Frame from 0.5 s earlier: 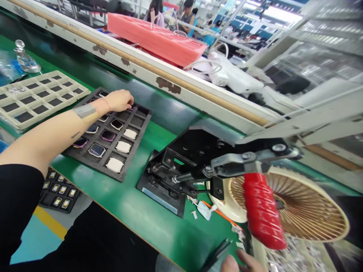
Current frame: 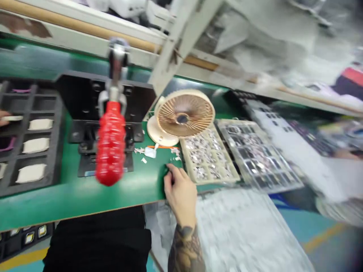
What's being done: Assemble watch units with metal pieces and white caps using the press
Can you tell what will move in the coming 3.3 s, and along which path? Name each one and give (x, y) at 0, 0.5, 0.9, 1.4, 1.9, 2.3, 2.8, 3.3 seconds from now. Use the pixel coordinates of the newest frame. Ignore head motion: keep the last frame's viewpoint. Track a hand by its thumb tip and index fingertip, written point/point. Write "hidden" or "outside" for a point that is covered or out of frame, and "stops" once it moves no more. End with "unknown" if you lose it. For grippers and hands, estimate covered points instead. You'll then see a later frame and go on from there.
black tweezers: (168, 166) (168, 187) (146, 187) (145, 183) (146, 188) (148, 186) (246, 205) (158, 172)
watch unit with yellow battery: (57, 149) (107, 181) (114, 178) (115, 179) (112, 178) (109, 176) (118, 186) (123, 188)
right hand: (170, 173)/(166, 165) (158, 184)/(151, 174) (134, 184)/(133, 180) (133, 181)/(131, 177) (139, 186)/(138, 182) (139, 189)/(136, 186) (230, 184)/(233, 179) (194, 165)/(188, 159)

